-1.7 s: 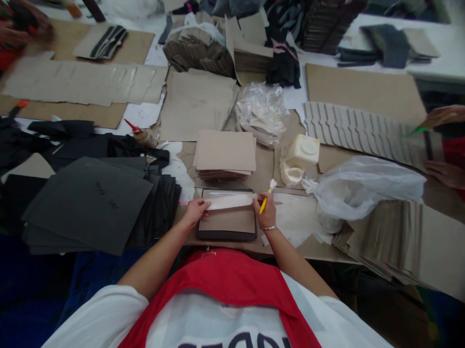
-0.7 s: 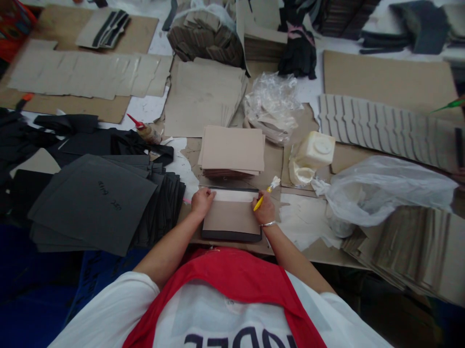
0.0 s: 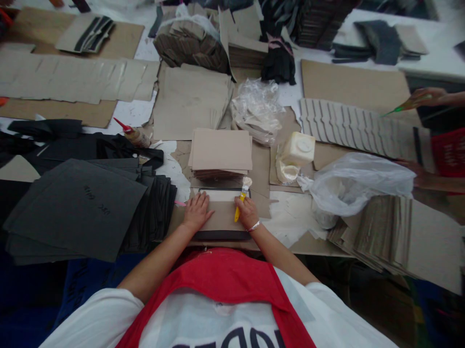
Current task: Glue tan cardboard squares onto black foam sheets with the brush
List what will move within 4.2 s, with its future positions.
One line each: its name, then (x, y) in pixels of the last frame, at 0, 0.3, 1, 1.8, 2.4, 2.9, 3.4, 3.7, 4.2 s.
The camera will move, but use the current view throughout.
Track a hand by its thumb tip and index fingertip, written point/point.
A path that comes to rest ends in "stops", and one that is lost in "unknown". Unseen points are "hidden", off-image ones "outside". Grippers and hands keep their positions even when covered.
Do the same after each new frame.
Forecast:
yellow-handled glue brush: (242, 199) (246, 197) (246, 208) (268, 211) (233, 213) (258, 216) (264, 210) (273, 206) (218, 146)
black foam sheet: (78, 208) (78, 208) (78, 208) (99, 206) (101, 211) (187, 226) (225, 214) stops
left hand: (212, 211)/(210, 197) (210, 213)/(211, 204) (233, 216)/(230, 217) (63, 206)/(32, 197) (71, 218)/(51, 217) (163, 233)/(162, 221) (206, 211)/(200, 214) (207, 205)/(199, 198) (233, 184)/(232, 166)
right hand: (236, 204)/(232, 201) (244, 203)/(239, 200) (239, 216)/(237, 212) (255, 216)/(256, 205) (225, 226)/(224, 216) (246, 220)/(247, 213) (251, 214)/(254, 208) (260, 207)/(265, 199) (212, 142)/(214, 147)

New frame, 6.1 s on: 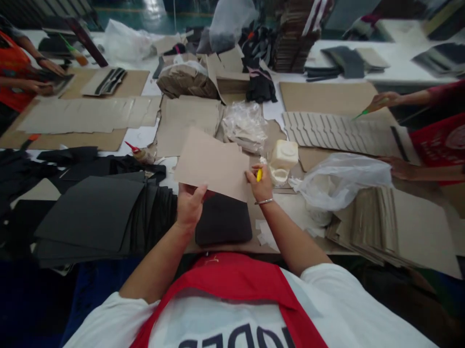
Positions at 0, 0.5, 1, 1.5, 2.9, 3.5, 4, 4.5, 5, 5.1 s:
yellow-handled glue brush: (261, 171) (264, 209) (253, 204) (253, 203) (249, 200) (249, 201) (231, 201) (252, 200) (283, 215) (283, 213)
tan cardboard square: (214, 164) (229, 219) (222, 216) stops
left hand: (201, 181)/(197, 174) (204, 218)/(204, 224) (198, 216)/(197, 222) (200, 215)/(197, 223) (199, 216)/(196, 222) (200, 216)/(197, 218) (221, 232)/(220, 217) (225, 230)/(228, 221) (236, 237)/(247, 232) (237, 236)/(247, 232)
right hand: (246, 172)/(252, 169) (254, 209)/(257, 208) (244, 207)/(246, 206) (244, 207)/(246, 205) (242, 207)/(242, 205) (242, 207)/(244, 205) (229, 197)/(228, 200) (248, 196)/(248, 199) (278, 217)/(278, 212) (278, 217)/(278, 212)

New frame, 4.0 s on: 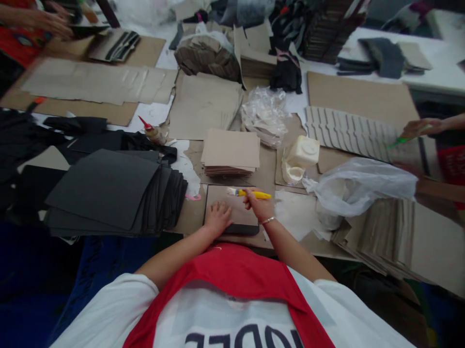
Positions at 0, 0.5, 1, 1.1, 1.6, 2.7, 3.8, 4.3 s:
yellow-handled glue brush: (248, 193) (268, 195) (295, 213) (295, 212) (295, 206) (262, 188) (264, 194) (254, 198)
white paper strip: hidden hidden hidden hidden (283, 210) (232, 191) (235, 191) (230, 193)
black foam sheet: (103, 187) (103, 187) (103, 187) (103, 187) (103, 187) (103, 187) (103, 187) (119, 186)
left hand: (231, 222)/(231, 208) (235, 221)/(239, 212) (246, 229)/(256, 226) (247, 229)/(256, 225) (255, 222)/(256, 205) (215, 190)/(212, 195) (210, 200)/(212, 200) (87, 183)/(61, 179)
right hand: (247, 189)/(244, 191) (264, 190)/(264, 193) (289, 215)/(290, 210) (289, 215)/(289, 210) (286, 212)/(284, 205) (252, 192)/(255, 188) (257, 202)/(252, 196) (243, 208)/(242, 200)

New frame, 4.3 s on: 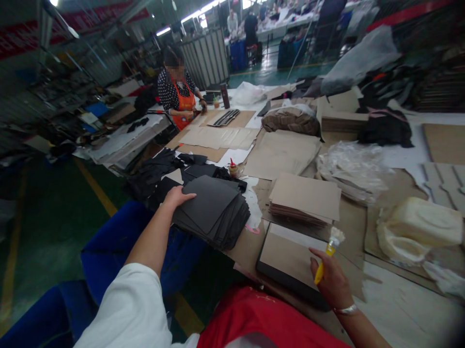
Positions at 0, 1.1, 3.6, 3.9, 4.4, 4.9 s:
yellow-handled glue brush: (328, 254) (349, 266) hidden (395, 256) (350, 270) (348, 270)
black foam sheet: (208, 201) (290, 259) (301, 267) stops
tan cardboard square: (306, 196) (306, 196) (320, 199) (319, 229) (295, 254) (293, 253)
left hand: (195, 194)/(184, 188) (266, 248)/(261, 252) (312, 212)/(307, 205) (289, 222)/(289, 221) (267, 241)/(265, 247) (267, 240)/(262, 247)
right hand: (311, 260)/(310, 250) (328, 265)/(333, 258) unknown

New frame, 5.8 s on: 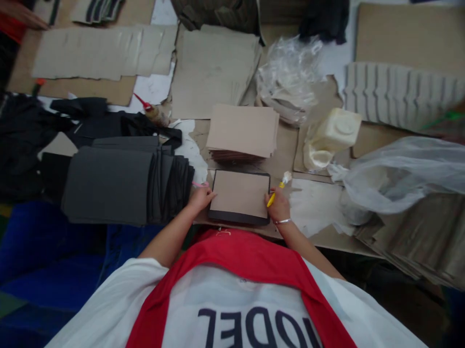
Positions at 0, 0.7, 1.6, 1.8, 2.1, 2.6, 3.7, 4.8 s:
yellow-handled glue brush: (278, 190) (283, 189) (286, 190) (321, 205) (297, 218) (294, 220) (287, 187) (274, 177)
white paper strip: hidden hidden hidden hidden (285, 216) (283, 215) (247, 188) (241, 179)
left hand: (215, 193)/(210, 200) (223, 198)/(230, 191) (243, 210)/(243, 197) (247, 211)/(255, 201) (248, 211)/(256, 203) (248, 213)/(255, 203) (231, 191)/(227, 194) (222, 178)/(219, 185)
right hand: (266, 195)/(268, 190) (269, 194)/(276, 188) (286, 185)/(285, 187) (313, 202)/(307, 195) (288, 223)/(289, 217) (289, 222)/(286, 216) (275, 188)/(280, 185) (264, 181)/(267, 175)

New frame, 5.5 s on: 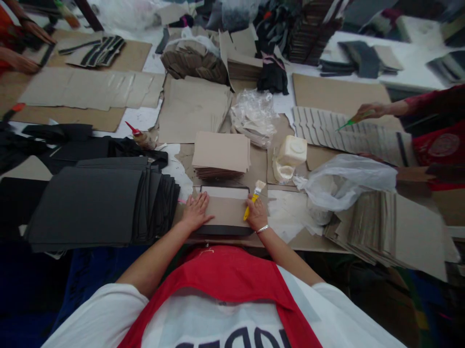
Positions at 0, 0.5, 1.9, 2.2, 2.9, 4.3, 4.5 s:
yellow-handled glue brush: (254, 200) (247, 204) (255, 203) (256, 202) (256, 198) (264, 193) (224, 203)
black foam sheet: (84, 205) (84, 205) (95, 198) (113, 190) (119, 208) (226, 209) (223, 210)
left hand: (214, 215)/(212, 197) (211, 215)/(206, 198) (29, 214)/(20, 211) (53, 211)/(41, 212) (85, 215)/(85, 204) (217, 220)/(216, 209) (228, 236)/(233, 224)
right hand: (247, 209)/(242, 203) (245, 213)/(239, 206) (246, 210)/(245, 200) (246, 209)/(246, 199) (245, 204)/(247, 196) (259, 192)/(256, 189) (221, 201)/(220, 202)

